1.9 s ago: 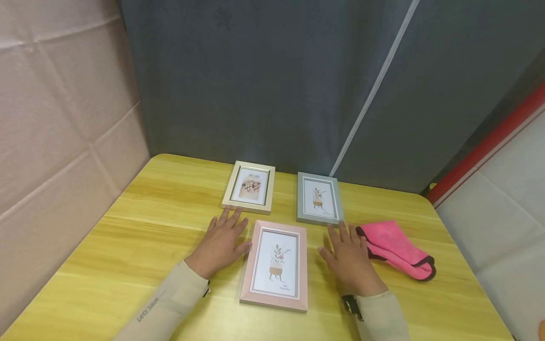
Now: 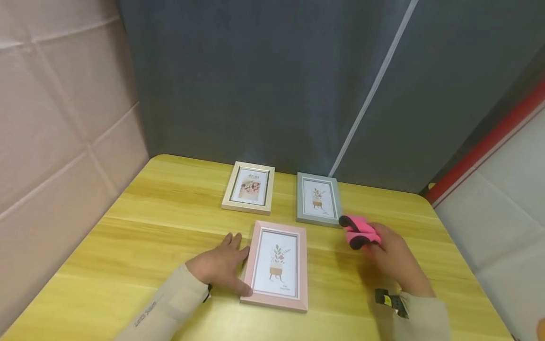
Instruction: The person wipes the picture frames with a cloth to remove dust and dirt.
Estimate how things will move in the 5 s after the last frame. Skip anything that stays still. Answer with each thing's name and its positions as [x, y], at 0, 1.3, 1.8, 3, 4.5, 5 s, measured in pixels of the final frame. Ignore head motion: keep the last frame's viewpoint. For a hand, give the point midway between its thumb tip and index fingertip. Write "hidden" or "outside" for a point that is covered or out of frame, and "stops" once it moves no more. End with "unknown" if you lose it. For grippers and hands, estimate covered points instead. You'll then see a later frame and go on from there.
pink cloth with black trim: [364, 233] [298, 256] [303, 267] [297, 251] [298, 246] [298, 234]
right hand: [364, 239] [291, 262] [294, 270] [293, 258] [294, 252] [296, 238]

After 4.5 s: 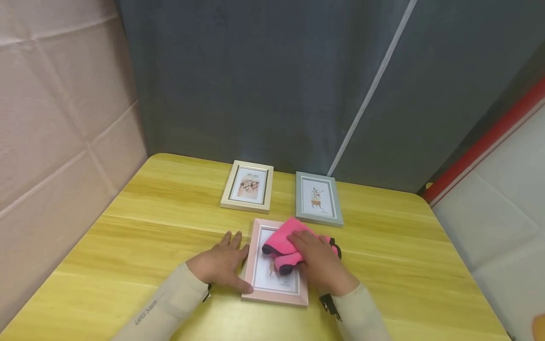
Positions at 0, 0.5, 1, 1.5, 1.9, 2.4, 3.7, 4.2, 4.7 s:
pink cloth with black trim: [296, 244] [297, 233] [292, 234] [279, 239] [307, 241] [289, 240] [305, 243] [292, 242] [276, 242]
right hand: [293, 250] [294, 237] [283, 240] [272, 245] [296, 249] [280, 247] [297, 250] [283, 247] [270, 247]

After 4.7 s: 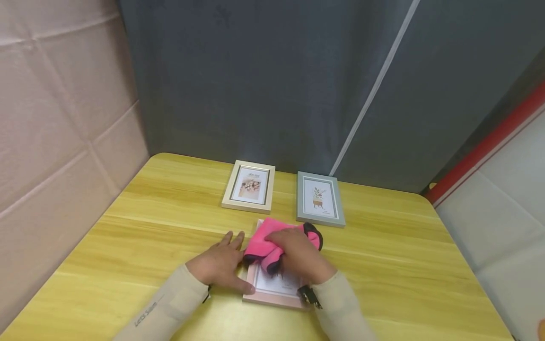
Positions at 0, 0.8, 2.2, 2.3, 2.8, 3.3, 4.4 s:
pink cloth with black trim: [278, 242] [269, 283] [274, 266] [271, 272] [272, 265] [274, 250] [274, 257]
right hand: [271, 247] [260, 292] [268, 274] [266, 284] [260, 277] [267, 255] [265, 266]

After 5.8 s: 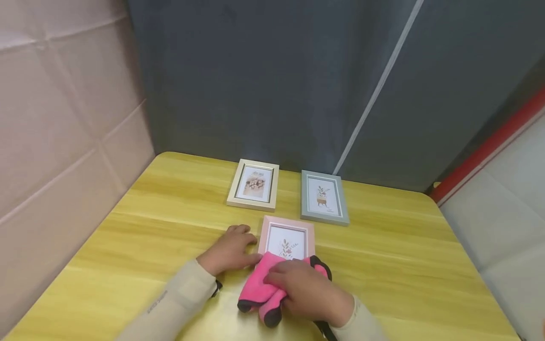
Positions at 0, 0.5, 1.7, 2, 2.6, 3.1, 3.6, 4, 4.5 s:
pink cloth with black trim: [275, 285] [292, 287] [292, 284] [300, 284] [284, 285] [301, 285] [282, 283] [299, 284] [345, 240]
right hand: [269, 296] [289, 298] [289, 293] [296, 293] [279, 293] [297, 295] [277, 290] [297, 291] [340, 241]

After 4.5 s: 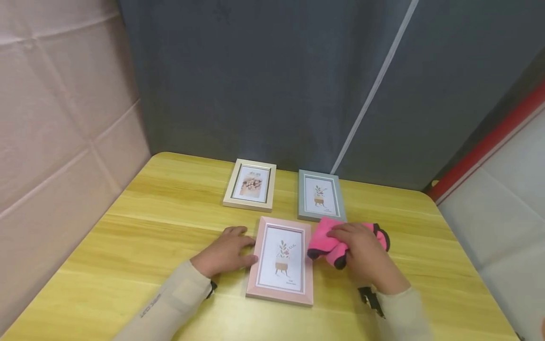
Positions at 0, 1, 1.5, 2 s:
pink picture frame: [282, 260] [188, 253] [171, 199] hidden
pink cloth with black trim: [342, 241] [364, 246] [370, 247] hidden
left hand: [255, 253] [159, 246] [138, 200] unknown
right hand: [337, 241] [360, 250] [369, 253] unknown

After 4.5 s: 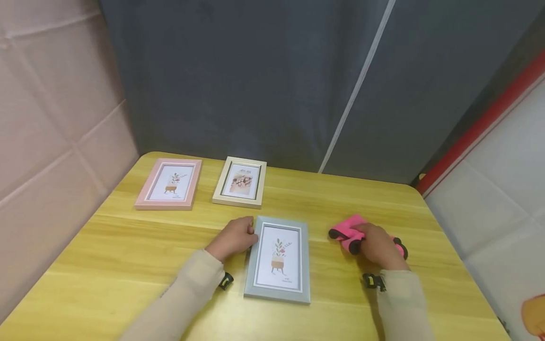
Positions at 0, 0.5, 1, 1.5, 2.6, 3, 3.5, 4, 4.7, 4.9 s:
pink cloth with black trim: [359, 236] [325, 253] [299, 279] [298, 262] [298, 244] [300, 244] [300, 266] [293, 282] [293, 266] [294, 258]
right hand: [356, 237] [321, 253] [298, 290] [293, 264] [292, 247] [294, 248] [296, 269] [289, 292] [289, 271] [290, 261]

